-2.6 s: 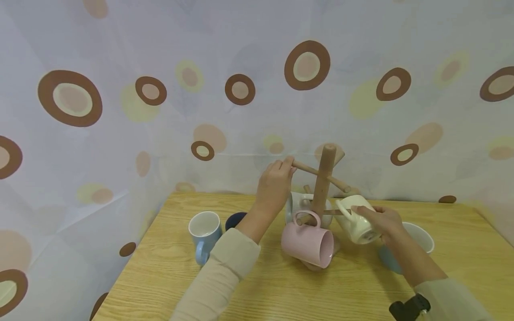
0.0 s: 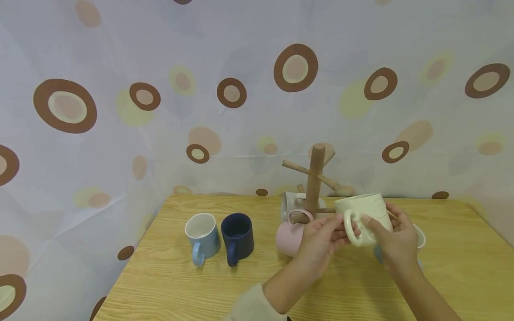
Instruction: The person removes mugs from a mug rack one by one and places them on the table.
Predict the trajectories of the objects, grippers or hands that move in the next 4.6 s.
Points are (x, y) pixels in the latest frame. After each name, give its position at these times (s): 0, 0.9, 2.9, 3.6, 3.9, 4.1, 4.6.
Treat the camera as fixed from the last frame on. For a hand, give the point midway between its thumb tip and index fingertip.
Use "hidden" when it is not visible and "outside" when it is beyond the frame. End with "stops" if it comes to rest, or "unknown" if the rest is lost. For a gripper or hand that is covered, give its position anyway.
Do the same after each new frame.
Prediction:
cream mug: (364, 220) (351, 234) (283, 255) (248, 268) (242, 274) (239, 280) (233, 285)
left hand: (352, 216) (348, 231) (285, 279) (251, 297) (248, 302) (244, 305) (237, 311)
right hand: (373, 207) (362, 223) unknown

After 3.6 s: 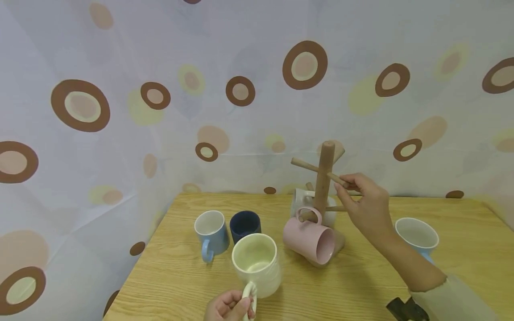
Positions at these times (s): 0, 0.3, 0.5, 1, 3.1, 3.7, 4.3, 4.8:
cream mug: (257, 265) (251, 271) (248, 277) (242, 282) hidden (242, 288) stops
left hand: (260, 294) (257, 299) (253, 302) (246, 308) unknown

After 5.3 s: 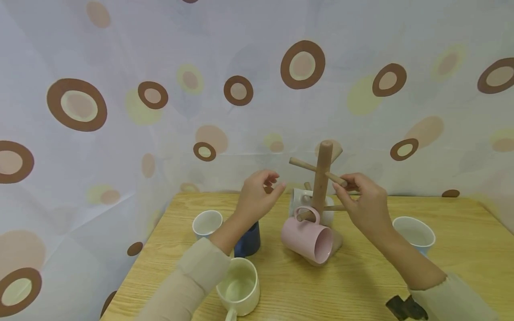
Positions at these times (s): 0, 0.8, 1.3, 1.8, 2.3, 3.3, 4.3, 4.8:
pink mug: (307, 240) (308, 240) (308, 240) (307, 241) (312, 239) (317, 239) (333, 234) (336, 232)
left hand: (287, 181) (299, 161) (305, 162) (305, 162) (308, 164) (310, 166) (319, 171) (322, 173)
right hand: (340, 183) (340, 184) (340, 184) (340, 182) (346, 180) (349, 176) (355, 166) (353, 163)

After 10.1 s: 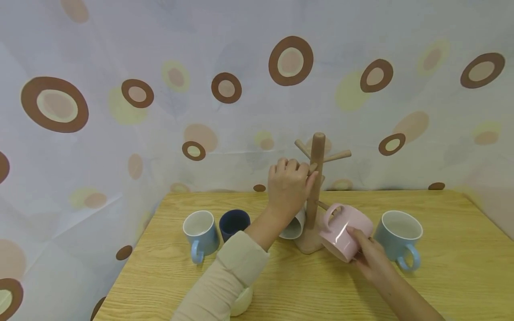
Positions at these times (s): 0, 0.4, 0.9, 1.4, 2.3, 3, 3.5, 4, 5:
pink mug: (346, 232) (347, 241) (346, 248) (337, 249) (326, 255) (319, 267) (312, 270) (305, 273) (290, 285)
left hand: (314, 171) (313, 172) (311, 191) (320, 221) (319, 239) (319, 262) (316, 276) (311, 286) (298, 302)
right hand: (349, 225) (351, 233) (352, 240) (342, 240) (331, 241) (325, 252) (320, 255) (316, 262) (333, 204)

